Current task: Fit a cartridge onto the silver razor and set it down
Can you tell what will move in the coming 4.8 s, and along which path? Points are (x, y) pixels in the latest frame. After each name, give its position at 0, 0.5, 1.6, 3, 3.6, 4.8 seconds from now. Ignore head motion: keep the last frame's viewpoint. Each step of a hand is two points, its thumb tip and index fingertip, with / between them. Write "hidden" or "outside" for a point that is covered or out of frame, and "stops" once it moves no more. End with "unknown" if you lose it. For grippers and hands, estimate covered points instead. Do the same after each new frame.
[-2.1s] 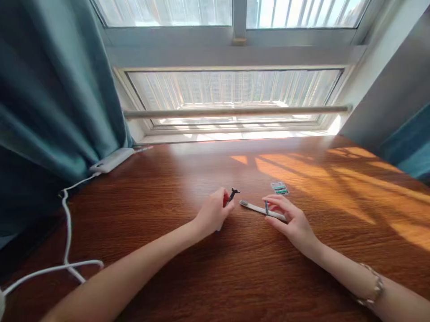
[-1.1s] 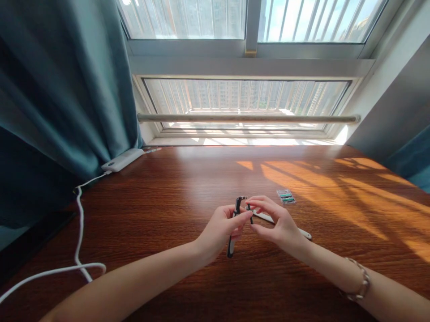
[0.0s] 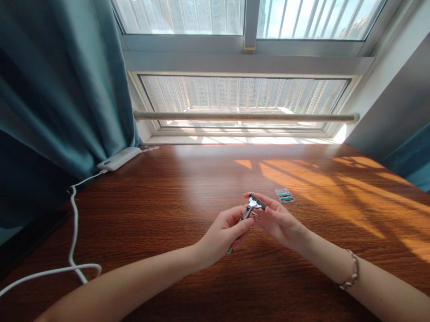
silver and black razor handle: (243, 224) (243, 228) (246, 237) (251, 231) (251, 231) (249, 234)
razor blade cartridge: (258, 201) (258, 203) (259, 207) (261, 210) (261, 211) (261, 214)
left hand: (254, 220)/(253, 226) (247, 210)/(259, 231) (252, 218)/(254, 245) (253, 227)/(249, 251) (252, 225)/(249, 250) (251, 224)/(252, 250)
right hand: (264, 209)/(250, 195) (266, 212)/(248, 196) (267, 216)/(248, 202) (271, 217)/(248, 202) (271, 221)/(247, 205) (269, 226)/(252, 206)

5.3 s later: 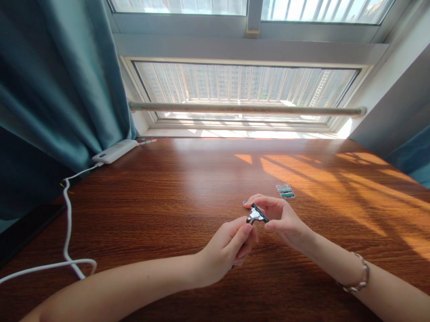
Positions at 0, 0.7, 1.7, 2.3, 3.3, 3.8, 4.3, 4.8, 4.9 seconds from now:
silver and black razor handle: (247, 232) (241, 230) (237, 218) (268, 204) (287, 211) (284, 210) (282, 209) (281, 213) (283, 215)
razor blade cartridge: (260, 213) (258, 208) (244, 193) (278, 188) (301, 204) (298, 203) (298, 201) (292, 192) (295, 193)
clear case of green cartridges: (286, 191) (286, 191) (286, 191) (287, 191) (350, 191) stops
white toothbrush: hidden (285, 219) (285, 219) (285, 219) (285, 219) (285, 219) (292, 220) (327, 197) (341, 197)
left hand: (251, 224)/(251, 246) (249, 218)/(250, 238) (251, 207)/(240, 219) (284, 204)/(278, 207) (300, 224)/(296, 225) (293, 217)/(295, 221) (292, 215)/(295, 219) (299, 204)/(292, 208) (298, 202)/(292, 209)
right hand: (265, 228)/(252, 207) (275, 203)/(257, 187) (278, 216)/(276, 215) (285, 195)/(293, 184) (350, 194)/(370, 186) (306, 212)/(307, 218) (295, 226)/(290, 226) (336, 207)/(332, 211) (349, 207)/(344, 210)

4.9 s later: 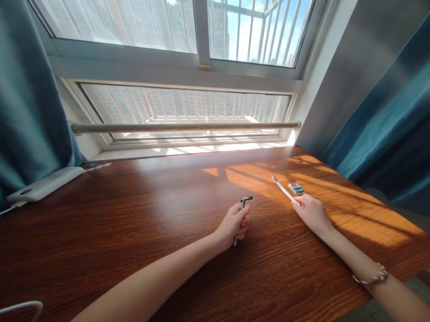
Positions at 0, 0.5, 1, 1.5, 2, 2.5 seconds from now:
silver and black razor handle: (240, 220) (248, 225) (274, 206) (279, 196) (289, 196) (290, 196)
razor blade cartridge: (248, 198) (258, 199) (268, 185) (268, 178) (277, 182) (278, 183)
left hand: (250, 206)/(247, 213) (257, 206)/(256, 216) (268, 194)/(276, 198) (267, 186)/(273, 193) (221, 236)/(223, 241) (220, 253)/(227, 256)
right hand: (294, 202)/(293, 205) (302, 203)/(301, 206) (276, 219)/(276, 215) (283, 202)/(281, 204) (294, 202)/(293, 206) (294, 202)/(295, 204)

